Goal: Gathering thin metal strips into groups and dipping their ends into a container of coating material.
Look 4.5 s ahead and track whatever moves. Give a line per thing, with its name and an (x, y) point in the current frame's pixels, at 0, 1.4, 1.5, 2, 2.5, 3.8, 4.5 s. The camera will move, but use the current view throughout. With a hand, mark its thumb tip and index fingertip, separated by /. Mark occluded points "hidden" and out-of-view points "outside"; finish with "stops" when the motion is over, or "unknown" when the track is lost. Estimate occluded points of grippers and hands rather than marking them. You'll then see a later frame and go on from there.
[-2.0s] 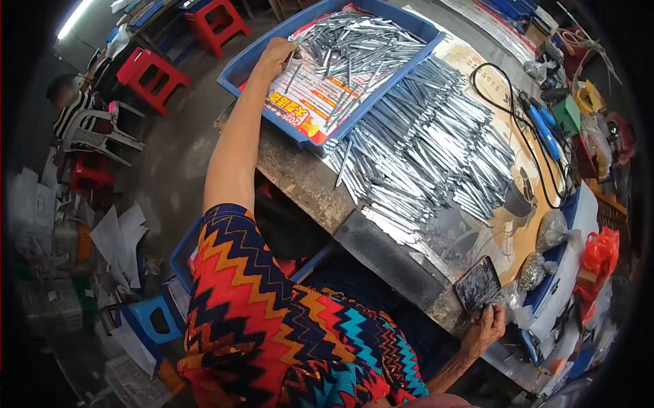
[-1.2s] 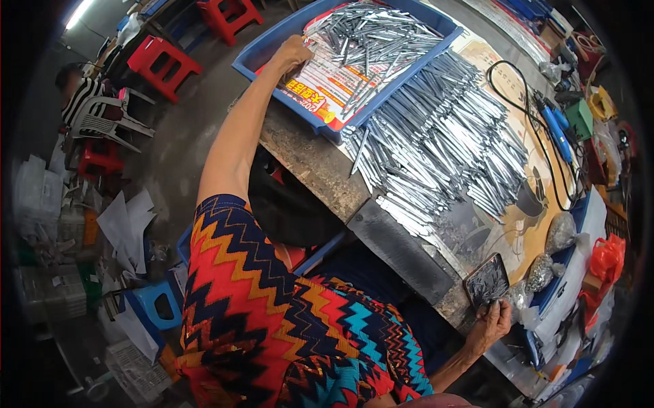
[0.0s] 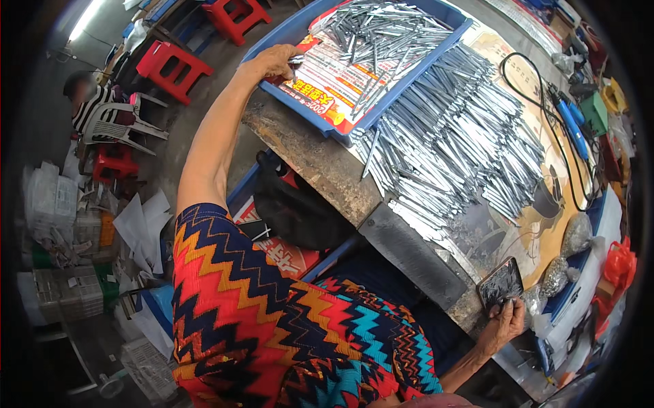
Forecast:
bundle of thin metal strips: (293, 61) (299, 74) (298, 75) (291, 78) (298, 79) (308, 66) (303, 62)
left hand: (290, 76)/(299, 63) (300, 85)/(302, 69) (295, 89)/(299, 74) (282, 99)/(293, 80) (291, 94)/(299, 75) (300, 72)/(300, 67) (311, 61)/(310, 63)
right hand: (512, 302)/(509, 300) (522, 306)/(520, 300) (523, 311)/(521, 305) (525, 311)/(524, 305) (525, 312)/(523, 305) (526, 315)/(523, 309) (525, 318)/(523, 312)

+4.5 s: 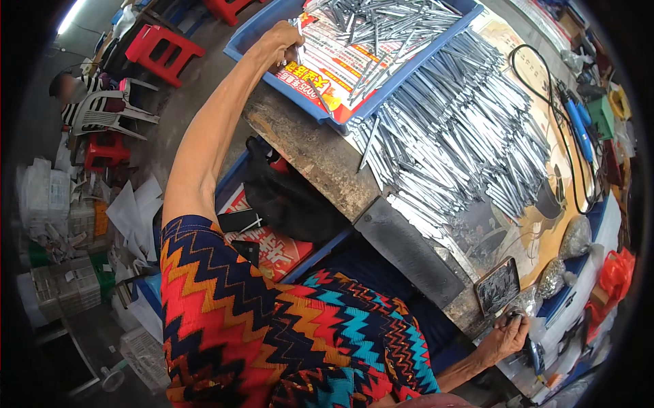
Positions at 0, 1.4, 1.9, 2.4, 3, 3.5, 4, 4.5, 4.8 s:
bundle of thin metal strips: (295, 43) (505, 242) (503, 248) (498, 260) (497, 254) (496, 257) (499, 253) (497, 245) (499, 248)
left hand: (304, 41)/(302, 43) (510, 259)/(514, 244) (505, 264)/(509, 255) (500, 275)/(500, 267) (498, 271)/(499, 263) (497, 272)/(495, 265) (499, 268)/(500, 262) (499, 258)/(498, 251) (501, 259)/(499, 255)
right hand: (520, 319)/(518, 312) (503, 317)/(502, 313) (512, 295)/(515, 288) (524, 273)/(522, 267) (521, 274)/(518, 268) (516, 274)/(514, 271) (516, 273)/(513, 270) (505, 290)/(508, 285) (496, 284)/(502, 281)

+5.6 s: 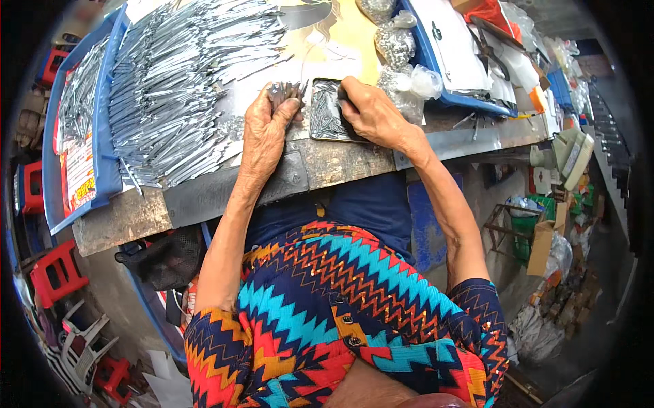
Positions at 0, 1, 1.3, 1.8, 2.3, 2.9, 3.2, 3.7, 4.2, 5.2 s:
right hand: (343, 103)/(347, 94) (314, 67)/(317, 64) (316, 68)/(319, 68) (314, 70)/(316, 66) (309, 76)/(315, 70) (363, 109)/(363, 104) (361, 113)/(361, 107) (356, 125)/(360, 118) (354, 117)/(361, 112) (332, 65)/(329, 66)

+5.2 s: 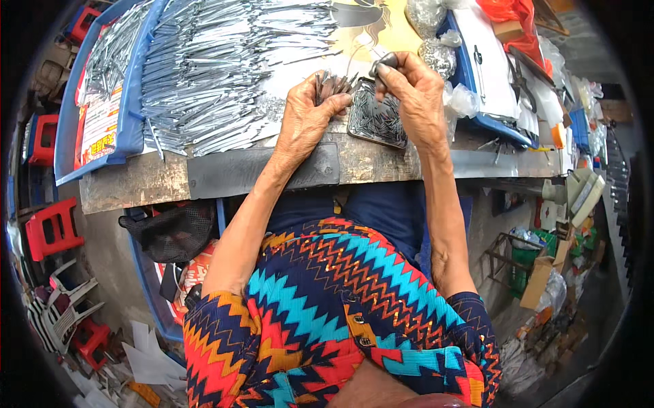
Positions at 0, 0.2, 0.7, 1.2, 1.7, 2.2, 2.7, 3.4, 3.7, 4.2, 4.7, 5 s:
right hand: (383, 67)/(378, 67) (364, 63)/(363, 61) (354, 71)/(359, 68) (357, 79)/(360, 73) (352, 79)/(352, 73) (354, 67)/(360, 65) (394, 114)/(394, 109) (384, 113)/(393, 110) (381, 119)/(386, 108) (395, 109)/(403, 103) (384, 113)/(391, 107) (385, 112)/(390, 108)

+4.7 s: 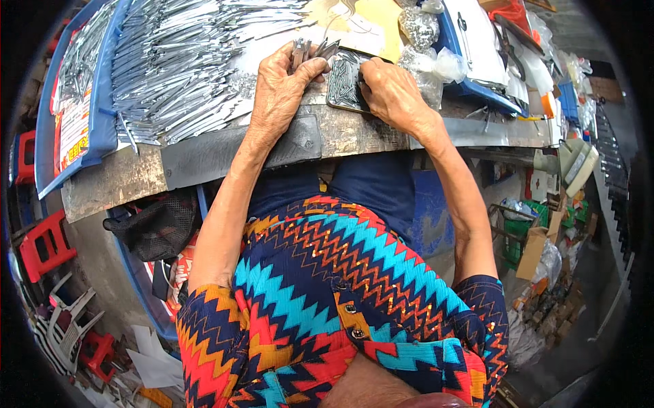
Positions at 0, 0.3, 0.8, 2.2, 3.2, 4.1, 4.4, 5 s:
right hand: (365, 82)/(372, 76) (366, 81)/(371, 77) (371, 61)/(371, 57) (322, 36)/(332, 43) (369, 83)/(374, 81) (362, 84)/(367, 75) (375, 81)/(383, 74) (333, 84)/(343, 75)

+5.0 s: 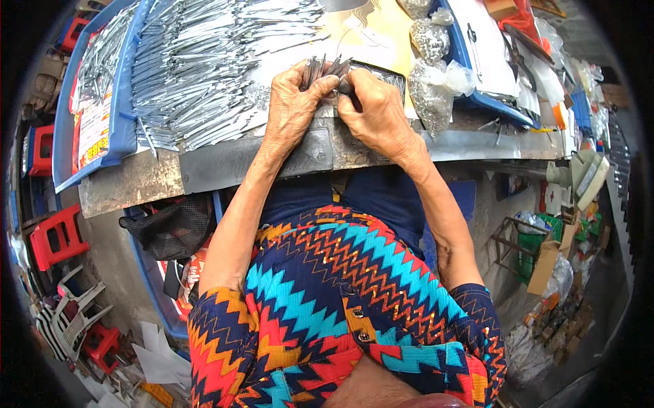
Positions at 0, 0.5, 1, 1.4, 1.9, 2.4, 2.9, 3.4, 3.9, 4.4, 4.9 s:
left hand: (336, 79)/(333, 73) (331, 76)/(330, 72) (337, 78)/(334, 78) (343, 87)/(342, 89) (341, 90)/(335, 96) (342, 90)/(337, 93) (340, 92)/(341, 91) (344, 90)/(345, 91) (342, 86)/(335, 90) stops
right hand: (344, 98)/(353, 90) (338, 94)/(349, 84) (349, 76)/(355, 73) (343, 57)/(347, 53) (337, 59)/(341, 56) (338, 61)/(343, 58) (338, 66)/(341, 59) (339, 69)/(340, 61) (386, 91)/(386, 85) (370, 90)/(379, 87) (364, 90)/(368, 87)

